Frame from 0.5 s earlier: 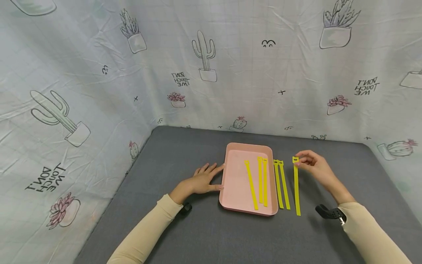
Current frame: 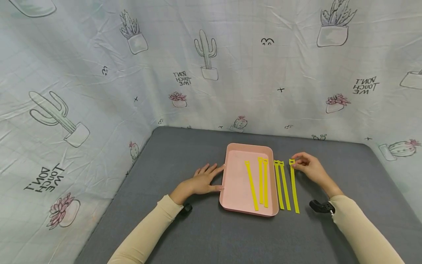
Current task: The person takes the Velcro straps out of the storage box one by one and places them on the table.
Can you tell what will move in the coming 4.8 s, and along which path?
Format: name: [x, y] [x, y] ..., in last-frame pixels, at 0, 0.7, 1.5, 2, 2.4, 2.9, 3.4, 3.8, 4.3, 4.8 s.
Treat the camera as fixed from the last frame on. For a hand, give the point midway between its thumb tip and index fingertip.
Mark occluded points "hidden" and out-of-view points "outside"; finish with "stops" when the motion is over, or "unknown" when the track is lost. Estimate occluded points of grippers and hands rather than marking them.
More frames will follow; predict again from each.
yellow Velcro strap: [294, 186] [290, 186] [287, 190] [287, 195] [289, 178] stops
right hand: [292, 163] [288, 164] [287, 166] [287, 166] [291, 152] [277, 153] [256, 160] [248, 164] [246, 166] [246, 167]

